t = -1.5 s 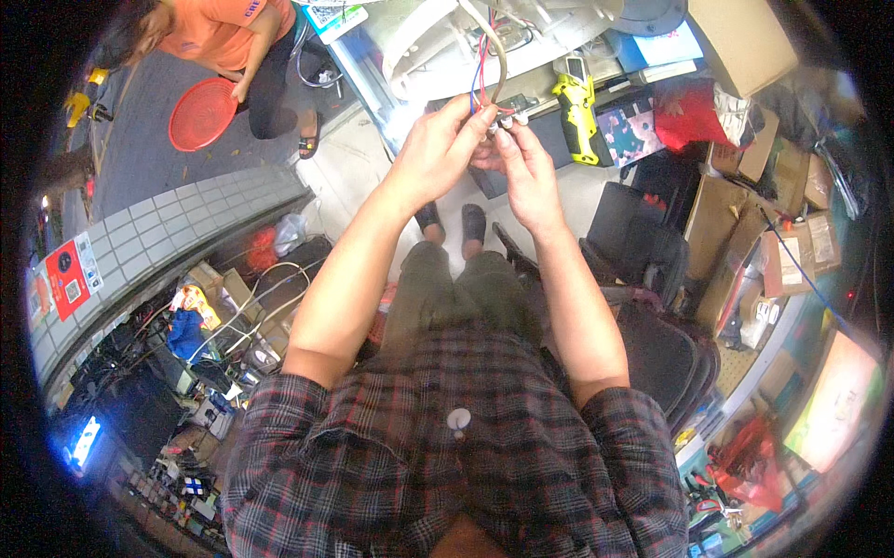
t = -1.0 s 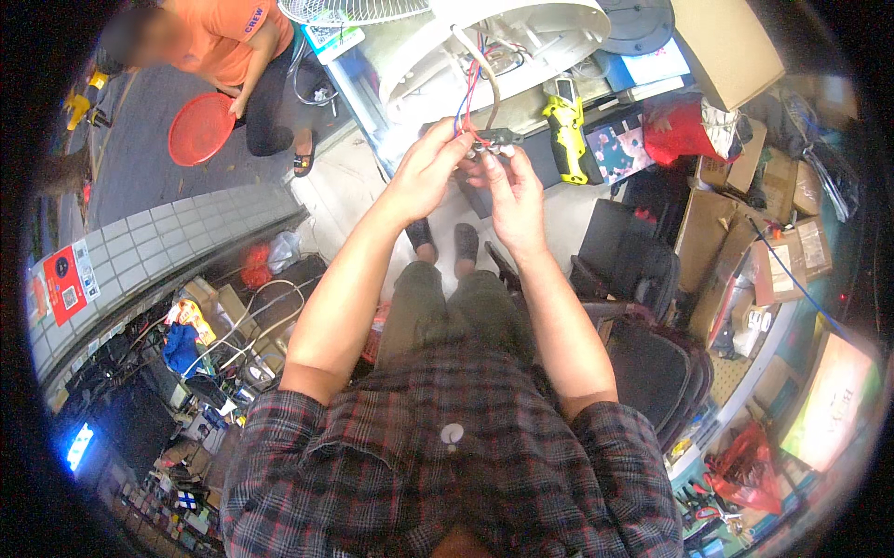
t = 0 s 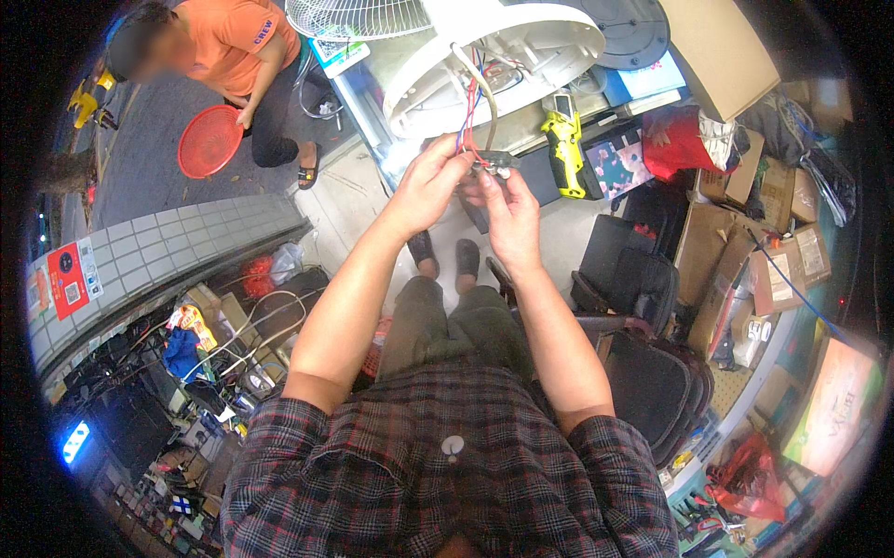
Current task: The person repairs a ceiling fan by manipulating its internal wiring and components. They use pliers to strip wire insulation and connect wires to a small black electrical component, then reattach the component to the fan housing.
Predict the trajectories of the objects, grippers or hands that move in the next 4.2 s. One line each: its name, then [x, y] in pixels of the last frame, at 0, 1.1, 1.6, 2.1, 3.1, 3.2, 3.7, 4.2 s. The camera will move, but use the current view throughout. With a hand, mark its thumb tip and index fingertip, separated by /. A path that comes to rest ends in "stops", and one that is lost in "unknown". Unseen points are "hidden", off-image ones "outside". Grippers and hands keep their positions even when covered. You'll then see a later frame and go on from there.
black push-button fan switch with wires: [490, 162] [481, 161] [475, 163] [476, 163] [476, 161] [477, 161] [472, 165] [468, 159]
left hand: [466, 156]/[474, 154] [459, 150]/[476, 156] [453, 151]/[472, 156] [449, 151]/[470, 153] [445, 130]/[462, 150] [441, 130]/[463, 150] [447, 154]/[469, 152] [455, 158]/[468, 158]
right hand: [483, 177]/[478, 167] [483, 177]/[469, 166] [481, 177]/[466, 171] [480, 183]/[468, 176] [488, 179]/[500, 156] [488, 179]/[501, 156] [502, 246]/[522, 210] [516, 351]/[530, 336]

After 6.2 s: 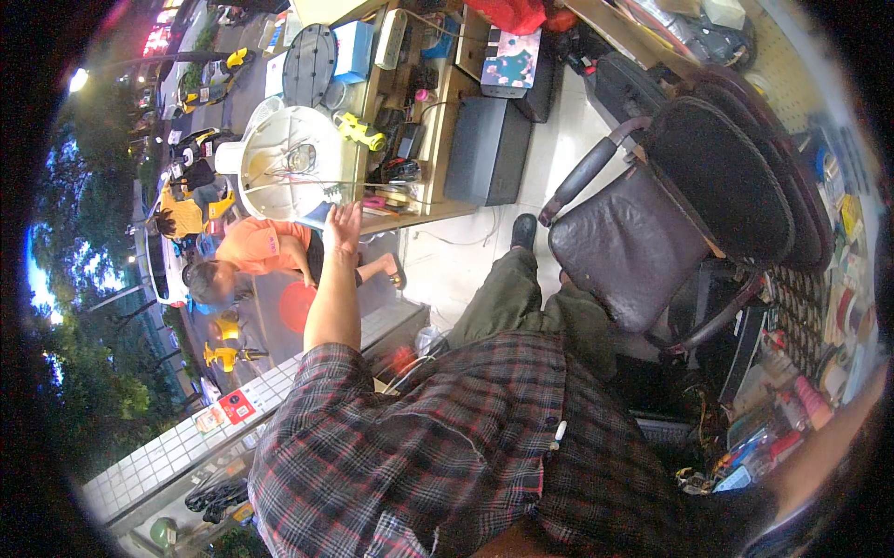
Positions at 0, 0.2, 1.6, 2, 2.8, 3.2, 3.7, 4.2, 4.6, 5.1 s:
black push-button fan switch with wires: [338, 194] [339, 192] [356, 191] stops
red-handled pliers: hidden hidden [363, 197] [363, 197] [363, 195] [368, 196] [344, 207] stops

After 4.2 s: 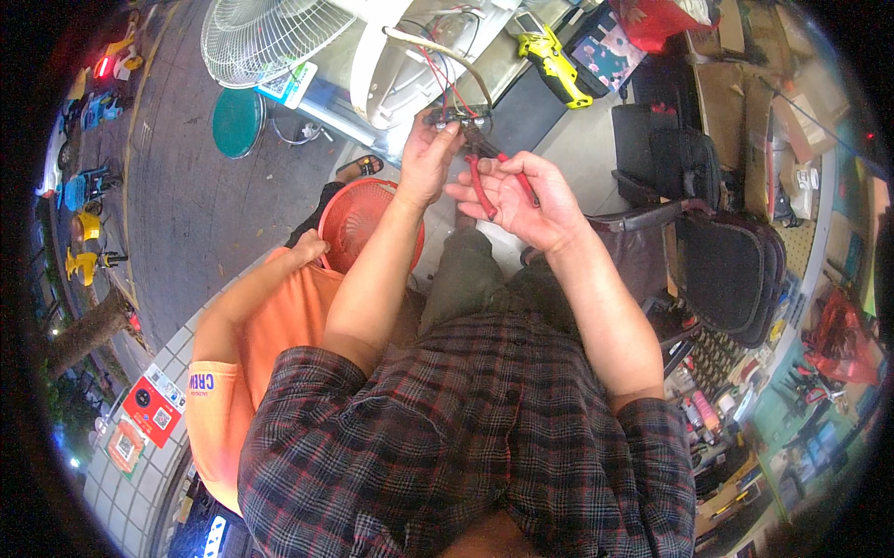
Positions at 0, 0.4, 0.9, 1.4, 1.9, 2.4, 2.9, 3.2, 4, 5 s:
black push-button fan switch with wires: [455, 116] [456, 116] [454, 119] [456, 122] [451, 121] [451, 121] [456, 122] [453, 119] [451, 117] [463, 137]
red-handled pliers: [487, 160] [487, 158] [483, 154] [482, 160] [475, 157] [476, 158] [475, 156] [478, 161] [476, 172] [504, 140]
left hand: [453, 125]/[448, 108] [455, 126]/[448, 110] [455, 128]/[449, 112] [455, 123]/[462, 114] [454, 118]/[460, 117] [452, 117]/[462, 119] [460, 123]/[464, 111] [455, 118]/[461, 116] [450, 115]/[459, 115] [443, 125]/[468, 121]
right hand: [506, 160]/[473, 162] [507, 159]/[481, 161] [493, 155]/[477, 158] [490, 162]/[466, 165] [483, 169]/[471, 168] [484, 158]/[468, 161] [484, 155]/[466, 158] [485, 159]/[466, 160] [485, 175]/[453, 182] [465, 157]/[482, 140]

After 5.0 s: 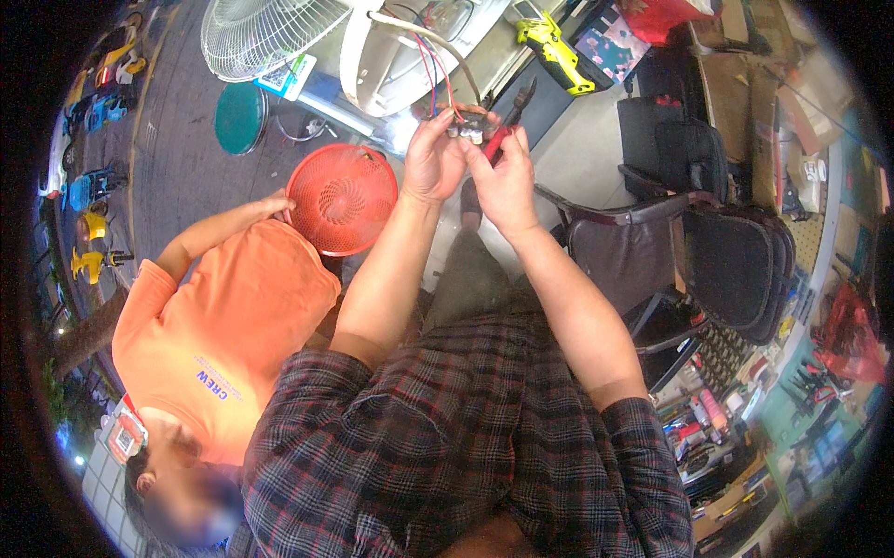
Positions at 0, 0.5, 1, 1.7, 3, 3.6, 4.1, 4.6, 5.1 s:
black push-button fan switch with wires: [462, 124] [457, 120] [469, 120] [469, 118] [442, 114] [436, 121] [444, 120] [448, 118] [451, 114]
red-handled pliers: [504, 127] [508, 148] [515, 147] [516, 144] [507, 94] [486, 101] [508, 147] [476, 193] [459, 161]
small white button cap: [465, 135] [468, 157] [473, 161] [474, 160] hidden hidden hidden hidden hidden
left hand: [442, 112]/[467, 108] [427, 109]/[451, 104] [435, 109]/[465, 103] [442, 110]/[469, 101] [401, 116]/[424, 99] [395, 123]/[415, 112] [407, 124]/[425, 113] [411, 119]/[428, 104] [413, 116]/[429, 101]
right hand: [465, 145]/[482, 128] [464, 168]/[477, 159] [474, 172]/[477, 159] [473, 172]/[474, 158] [474, 115]/[483, 103] [459, 122]/[469, 106] [474, 150]/[469, 148] [480, 211]/[464, 210] [469, 179]/[437, 168]

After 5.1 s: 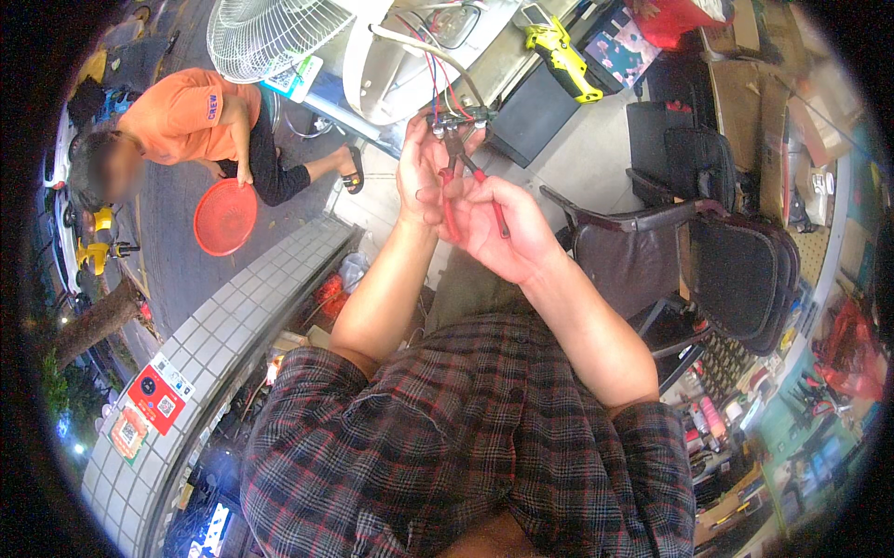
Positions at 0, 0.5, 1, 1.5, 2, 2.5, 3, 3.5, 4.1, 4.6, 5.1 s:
black push-button fan switch with wires: [458, 120] [458, 120] [460, 116] [463, 112] [467, 116] [466, 114] [466, 115] [461, 113] [470, 117] [462, 139] [489, 105]
red-handled pliers: [464, 170] [462, 160] [466, 161] [469, 161] [475, 162] [466, 163] [467, 163] [521, 154] [491, 118] [492, 118] [504, 121]
left hand: [419, 121]/[436, 106] [418, 122]/[436, 107] [432, 115]/[452, 109] [430, 110]/[449, 104] [435, 110]/[451, 104] [424, 109]/[449, 104] [430, 109]/[454, 100] [415, 104]/[451, 93] [424, 108]/[462, 95] [418, 119]/[453, 108] [457, 101]/[473, 101]
right hand: [474, 189]/[442, 176] [473, 168]/[446, 163] [472, 173]/[458, 164] [471, 173]/[463, 173] [478, 166]/[455, 159] [473, 172]/[452, 170] [475, 173]/[451, 177] [487, 146]/[495, 135] [451, 132]/[462, 116] [448, 151]/[454, 134] [472, 121]/[472, 117]

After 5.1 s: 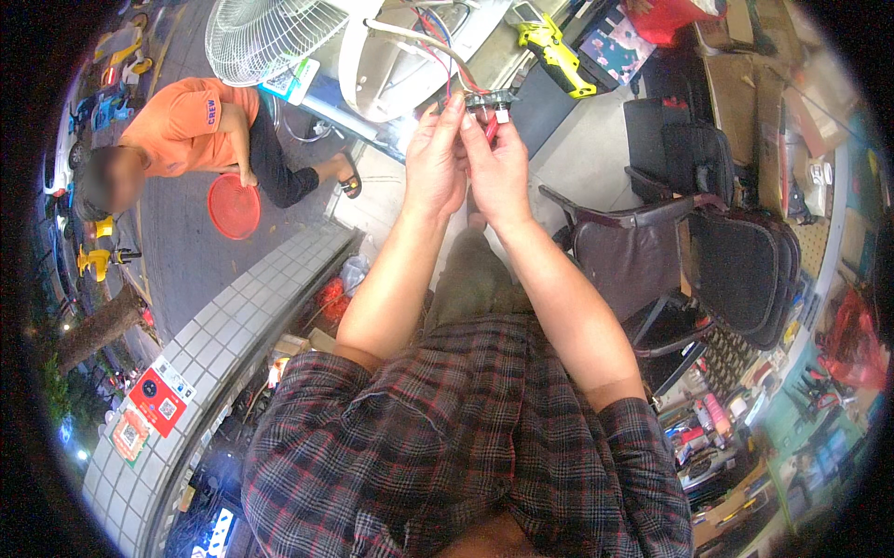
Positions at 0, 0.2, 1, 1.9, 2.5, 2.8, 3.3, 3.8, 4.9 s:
black push-button fan switch with wires: [482, 102] [481, 99] [464, 97] [465, 83] [462, 98] [462, 99] [460, 98] [459, 101] [457, 111]
red-handled pliers: [497, 117] [497, 115] [492, 96] [484, 83] [494, 190] [478, 163] [465, 151] [462, 149] [472, 156]
left hand: [450, 99]/[466, 98] [451, 97]/[469, 99] [436, 96]/[467, 89] [434, 85]/[458, 86] [436, 97]/[446, 85] [436, 99]/[450, 86] [437, 99]/[450, 87] [431, 109]/[438, 100] [440, 126]/[443, 110]
right hand: [466, 118]/[465, 114] [466, 115]/[466, 114] [447, 113]/[471, 115] [455, 102]/[456, 106] [513, 205]/[494, 229] [499, 169]/[472, 189] [486, 152]/[467, 171] [476, 150]/[467, 171] [491, 154]/[481, 175]

